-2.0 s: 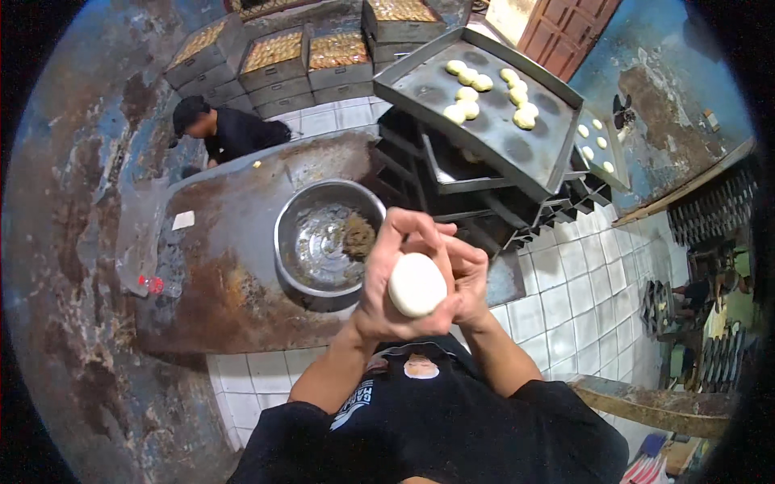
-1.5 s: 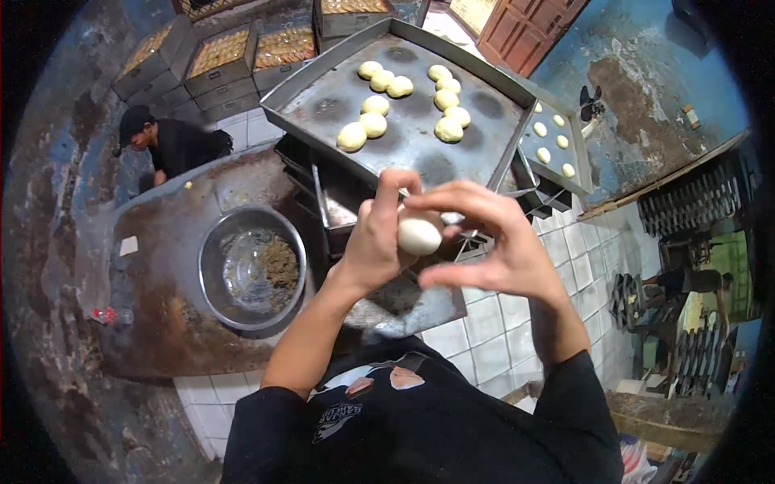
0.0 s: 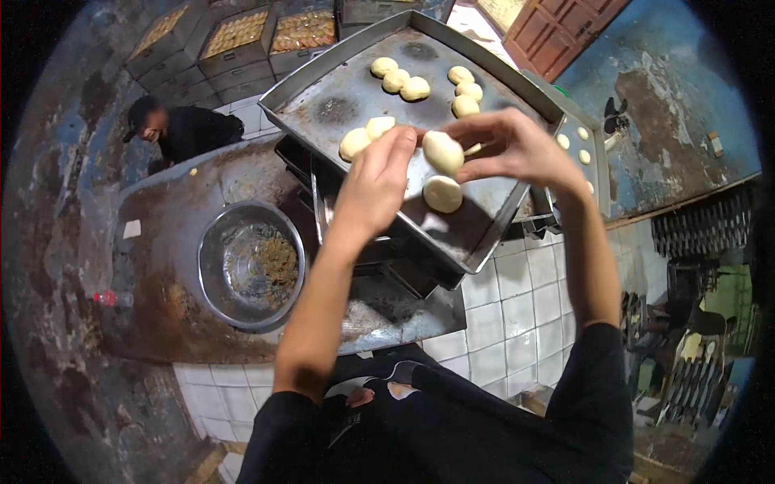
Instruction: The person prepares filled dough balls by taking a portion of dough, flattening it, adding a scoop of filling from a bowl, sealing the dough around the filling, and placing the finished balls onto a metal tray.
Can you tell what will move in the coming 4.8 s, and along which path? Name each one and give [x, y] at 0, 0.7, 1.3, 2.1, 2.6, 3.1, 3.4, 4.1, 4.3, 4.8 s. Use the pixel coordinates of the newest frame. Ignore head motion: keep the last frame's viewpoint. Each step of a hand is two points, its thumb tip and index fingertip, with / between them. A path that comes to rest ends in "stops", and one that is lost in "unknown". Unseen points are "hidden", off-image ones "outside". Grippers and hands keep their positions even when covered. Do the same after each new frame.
dough ball: [442, 151] [190, 303] [207, 348] [198, 327] [190, 307] [193, 317] [180, 325] [181, 319] [177, 314] [184, 318]
left hand: [410, 130]/[419, 142] [244, 283]/[234, 262] [224, 351]/[220, 342] [216, 331]/[213, 323] [217, 309]/[207, 289] [212, 332]/[207, 310] [206, 342]/[194, 300] [181, 322]/[196, 307] [172, 310]/[187, 288] [183, 333]/[181, 311]
right hand: [459, 178]/[442, 140] [203, 287]/[211, 272] [292, 259]/[282, 256] [265, 244]/[270, 239] [216, 317]/[199, 305] [181, 346]/[171, 292] [183, 329]/[183, 307] [180, 350]/[145, 294] [177, 324]/[173, 298] [195, 329]/[209, 271]

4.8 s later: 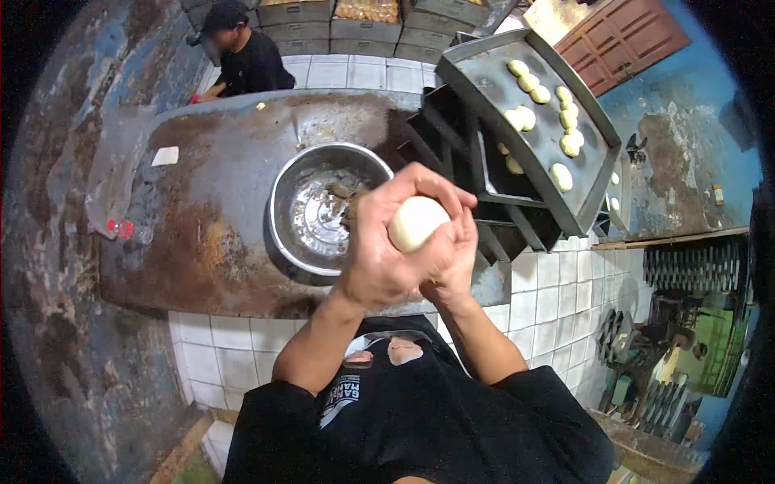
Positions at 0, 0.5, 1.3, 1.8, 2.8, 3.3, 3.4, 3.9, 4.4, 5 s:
dough ball: [418, 224] [531, 238] [503, 120] [490, 84] stops
dough ball: [511, 121] [511, 121] [511, 121] [531, 119] [349, 219] [270, 283] [279, 286] [269, 283] [325, 282] [328, 274]
left hand: [449, 235]/[453, 209] [570, 241]/[548, 183] [513, 135]/[494, 107] [523, 134]/[518, 125] [384, 225]/[365, 189] [281, 289]/[275, 278] [288, 292]/[283, 282] [283, 281]/[279, 280] [343, 284]/[336, 279] [343, 283]/[341, 277]
right hand: [418, 241]/[433, 182] [523, 253]/[518, 232] [460, 103]/[454, 68] [527, 129]/[520, 116] [346, 207]/[340, 192] [334, 214]/[327, 204] [341, 227]/[336, 220] [360, 248]/[348, 238] [355, 259]/[344, 254] [353, 260]/[350, 256]

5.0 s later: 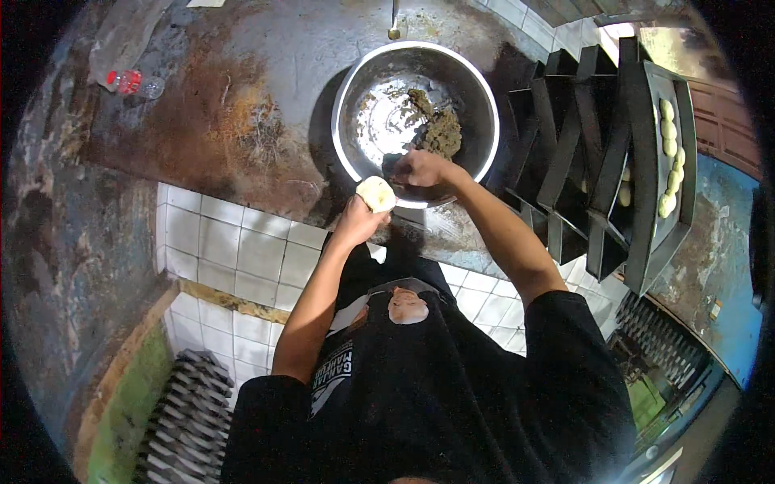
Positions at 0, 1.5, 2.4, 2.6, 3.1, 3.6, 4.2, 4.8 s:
dough ball: [375, 194] [404, 168] [416, 178] [424, 176] [425, 180] [434, 177] [561, 241] [632, 230]
left hand: [388, 209]/[388, 201] [424, 194]/[419, 164] [425, 224]/[433, 172] [449, 217]/[453, 170] [409, 164]/[450, 152] [430, 176]/[449, 185] [613, 315]/[636, 275] [656, 264]/[687, 237]
right hand: [401, 181]/[398, 174] [448, 199]/[427, 174] [439, 215]/[441, 174] [454, 204]/[450, 179] [464, 208]/[464, 174] [462, 226]/[468, 172] [573, 263]/[598, 220] [658, 311]/[671, 281]

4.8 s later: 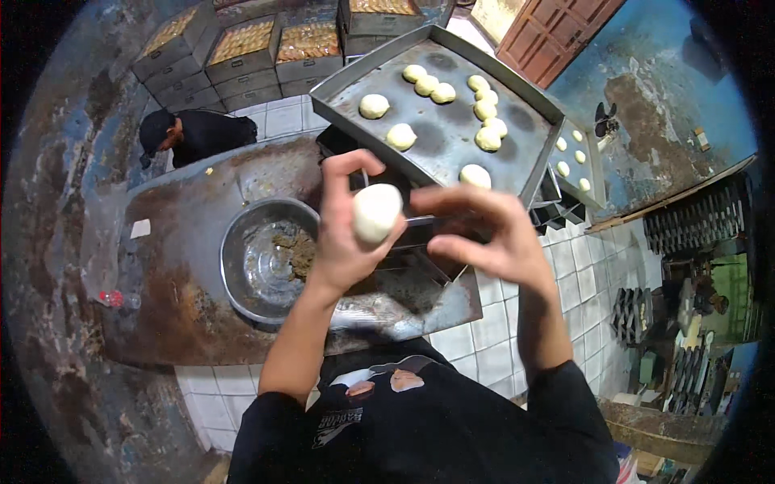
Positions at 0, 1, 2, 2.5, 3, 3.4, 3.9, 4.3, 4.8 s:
dough ball: [377, 213] hidden [431, 133] stops
dough ball: [401, 136] [401, 137] [239, 242] [188, 309] [196, 308] [231, 282] [249, 269] [236, 270] [250, 278]
left hand: [407, 213]/[372, 164] [328, 202]/[277, 178] [204, 237]/[214, 227] [200, 313]/[189, 304] [205, 310]/[199, 301] [237, 287]/[230, 277] [249, 278]/[236, 257] [239, 279]/[227, 258] [247, 304]/[237, 266]
right hand: [432, 251]/[424, 208] [418, 151]/[391, 127] [219, 214]/[224, 230] [285, 244]/[285, 228] [274, 246]/[278, 240] [256, 246]/[260, 236] [229, 272]/[227, 255] [237, 278]/[213, 271] [229, 294]/[224, 270]

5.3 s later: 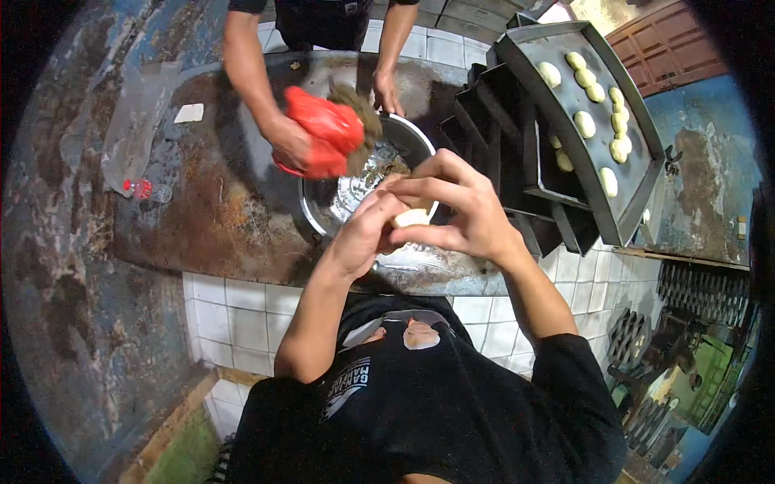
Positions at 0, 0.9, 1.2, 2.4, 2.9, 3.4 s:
dough ball: [411, 219] [532, 252] [543, 175] [637, 142] stops
dough ball: [618, 151] [618, 151] [618, 151] [618, 151] [623, 167] [558, 175]
left hand: [401, 198]/[418, 195] [637, 258]/[637, 198] [632, 199]/[635, 160] [611, 157]/[619, 123] [629, 143]/[620, 129] [566, 140]/[546, 164]
right hand: [401, 232]/[398, 188] [603, 244]/[599, 220] [637, 253]/[644, 219] [646, 129]/[642, 110] [629, 175]/[619, 161] [568, 147]/[553, 153]

